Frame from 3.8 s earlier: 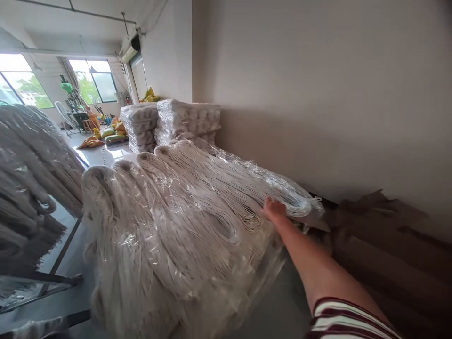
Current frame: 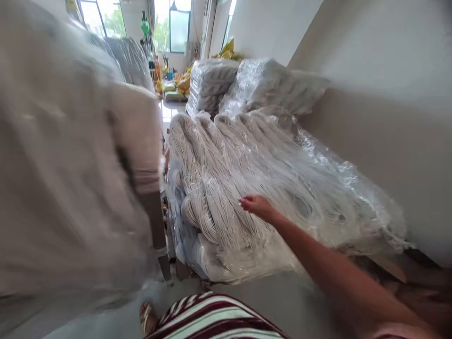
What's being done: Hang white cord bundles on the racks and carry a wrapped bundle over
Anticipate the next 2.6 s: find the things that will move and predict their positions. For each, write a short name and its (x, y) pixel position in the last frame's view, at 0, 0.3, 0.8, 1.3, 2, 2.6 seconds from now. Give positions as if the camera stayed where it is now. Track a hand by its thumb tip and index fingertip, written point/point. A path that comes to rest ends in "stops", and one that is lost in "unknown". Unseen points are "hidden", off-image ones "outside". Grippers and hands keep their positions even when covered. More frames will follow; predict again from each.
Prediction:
clear plastic cover sheet: (272, 184) (286, 181) (268, 186) (274, 181) (278, 179) (281, 178)
right hand: (241, 198)/(243, 204) (260, 213)/(256, 216) (309, 230)/(303, 229) (351, 205)/(360, 209) unknown

